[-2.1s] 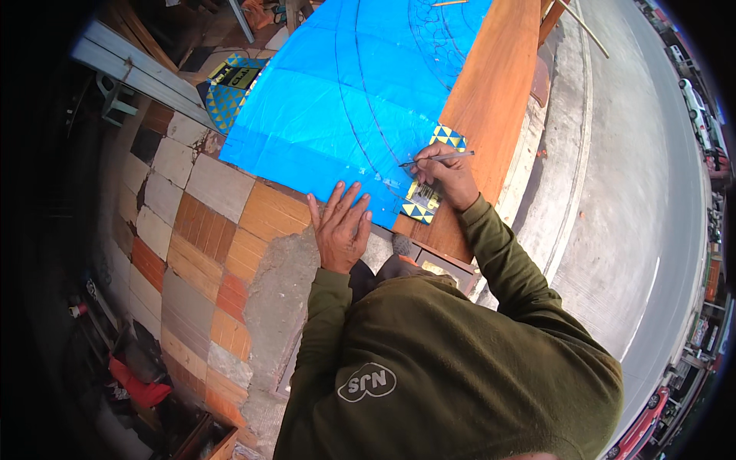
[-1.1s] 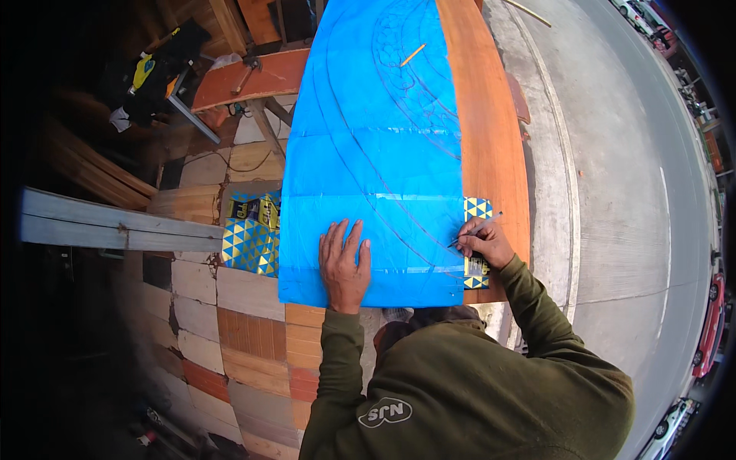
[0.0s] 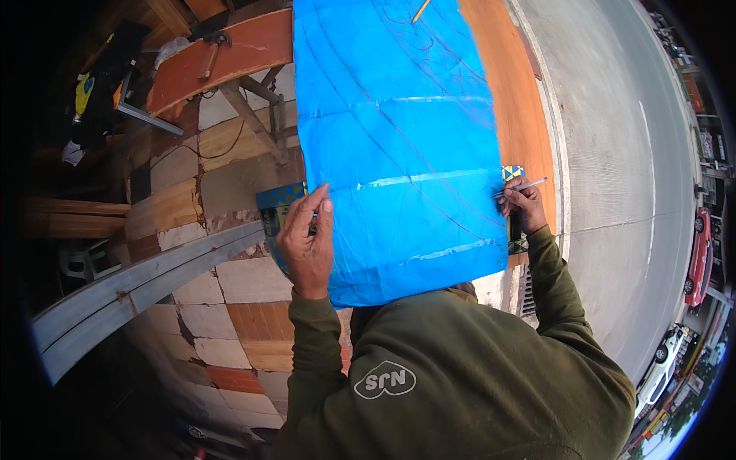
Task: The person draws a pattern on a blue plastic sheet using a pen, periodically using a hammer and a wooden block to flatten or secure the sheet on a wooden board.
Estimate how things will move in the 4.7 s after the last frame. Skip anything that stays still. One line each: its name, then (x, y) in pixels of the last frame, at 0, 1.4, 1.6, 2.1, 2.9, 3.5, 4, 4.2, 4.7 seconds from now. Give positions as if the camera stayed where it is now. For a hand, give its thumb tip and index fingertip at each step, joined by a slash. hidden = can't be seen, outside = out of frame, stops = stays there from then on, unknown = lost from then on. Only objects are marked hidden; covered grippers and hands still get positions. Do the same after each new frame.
silver ballpoint pen: (521, 186) (519, 190) (519, 190) (519, 190) (515, 190) (515, 190) (519, 182) (511, 165) (418, 62)
triangle-patterned carbon paper: (514, 176) (511, 171) (512, 168) (512, 164) (526, 172) (528, 179) (256, 180) stops
blue plastic pattern sheet: (400, 144) (393, 130) (393, 125) (393, 122) (399, 123) (411, 145) (401, 138) (401, 128) (390, 126)
left hand: (333, 201)/(329, 184) (308, 102)/(298, 86) (307, 88)/(299, 73) (308, 87)/(299, 73) (308, 87)/(298, 70) (305, 87)/(292, 71) (305, 84)/(291, 69) (304, 85)/(290, 70) (306, 87)/(296, 72)
right hand: (508, 190)/(506, 188) (505, 192)/(505, 190) (504, 193)/(504, 192) (504, 194)/(503, 192) (500, 192)/(499, 189) (500, 192)/(497, 189) (509, 184)/(503, 178) (499, 165)/(494, 158) (402, 67)/(395, 62)

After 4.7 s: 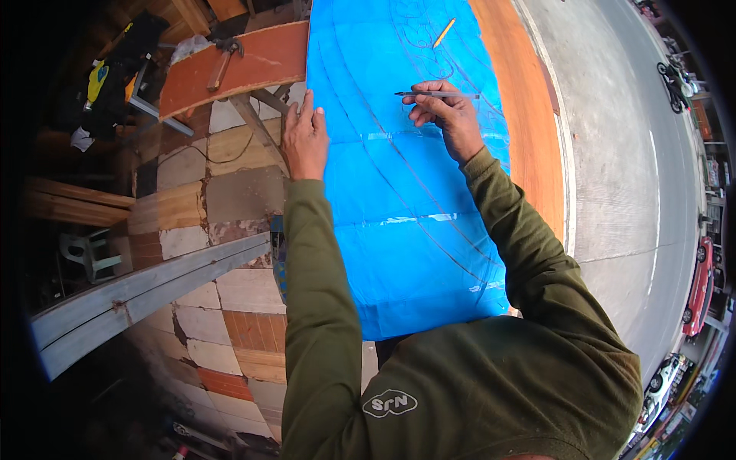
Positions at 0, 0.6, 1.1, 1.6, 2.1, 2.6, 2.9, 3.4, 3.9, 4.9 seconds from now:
silver ballpoint pen: (437, 94) (410, 91) (398, 77) (396, 77) (396, 77) (369, 15) (358, 4) (356, 5) (355, 4) (571, 108)
left hand: (318, 110)/(309, 92) (314, 114)/(308, 94) (311, 113)/(303, 96) (305, 114)/(299, 102) (310, 112)/(300, 96) (330, 117)/(307, 96) stops
right hand: (421, 98)/(413, 91) (392, 93)/(388, 87) (379, 75)/(377, 75) (377, 77)/(374, 76) (378, 77)/(375, 74) (353, 17)/(351, 22) (343, 6)/(344, 11) (341, 8)/(343, 13) (337, 8)/(342, 15) (557, 97)/(545, 85)

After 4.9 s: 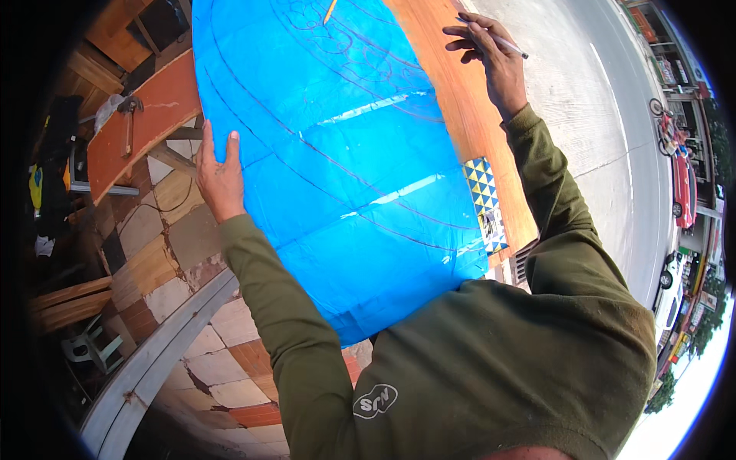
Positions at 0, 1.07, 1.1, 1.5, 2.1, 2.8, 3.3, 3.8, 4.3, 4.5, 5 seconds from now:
silver ballpoint pen: (495, 38) (489, 163) (487, 163) (493, 161) (486, 163) (489, 158) (489, 165) (492, 148) (481, 127) (479, 119) (472, 105)
triangle-patterned carbon paper: (485, 205) (492, 212) (490, 213) (494, 213) (487, 214) (493, 215) (490, 215) (485, 200) (476, 178) (474, 171) (467, 154)
left hand: (235, 132)/(209, 121) (235, 249)/(249, 243) (233, 253)/(249, 247) (234, 254)/(247, 229) (231, 236)/(243, 219) (240, 253)/(240, 254) (238, 254)/(235, 260) (231, 244)/(231, 248) (218, 212)/(219, 213) (214, 201)/(214, 202) (203, 180)/(203, 179)
right hand: (475, 30)/(458, 21) (476, 171)/(480, 147) (474, 170)/(478, 148) (476, 169)/(477, 148) (473, 169)/(470, 149) (477, 161)/(474, 145) (480, 163)/(479, 159) (474, 148)/(468, 142) (463, 126)/(459, 119) (461, 119)/(457, 112) (453, 103)/(450, 97)

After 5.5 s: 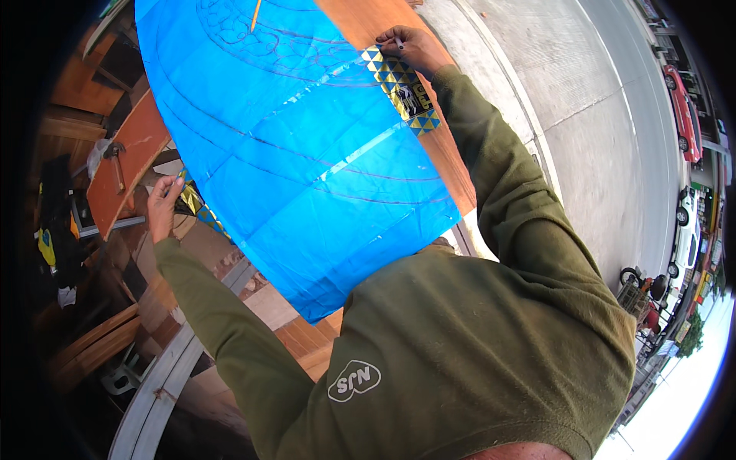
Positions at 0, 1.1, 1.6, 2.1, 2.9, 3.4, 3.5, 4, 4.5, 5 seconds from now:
silver ballpoint pen: (398, 43) (455, 158) (455, 158) (448, 173) (455, 166) (442, 181) (443, 179) (470, 159) (448, 151) (369, 159)
blue plastic pattern sheet: (287, 132) (287, 132) (307, 143) (332, 128) (395, 105) (394, 100) (394, 103) (313, 142) (290, 145) (290, 145)
left hand: (180, 179)/(180, 178) (237, 255)/(232, 247) (249, 261)/(237, 251) (371, 179)/(379, 147) (395, 169)/(406, 155) (400, 170)/(410, 154) (400, 169)/(408, 149) (338, 218)/(328, 207) (321, 215)/(300, 202) (271, 238)/(254, 223)
right hand: (380, 48)/(378, 41) (438, 150)/(437, 136) (430, 156)/(432, 135) (429, 183)/(426, 155) (446, 171)/(439, 148) (436, 197)/(427, 158) (436, 193)/(427, 157) (463, 158)/(455, 134) (437, 146)/(418, 123) (355, 165)/(340, 145)

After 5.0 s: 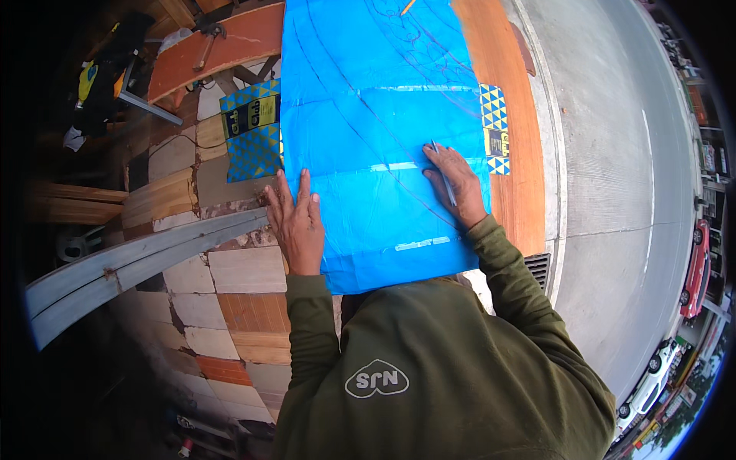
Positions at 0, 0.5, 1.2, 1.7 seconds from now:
silver ballpoint pen: (444, 174) (450, 168) (468, 161) (482, 149)
left hand: (315, 194)/(306, 171) (335, 183)/(321, 160) (360, 137)/(332, 114) (356, 140)/(333, 115)
right hand: (428, 172)/(427, 148) (432, 169)/(432, 142) (454, 153)/(450, 130) (472, 135)/(475, 112)

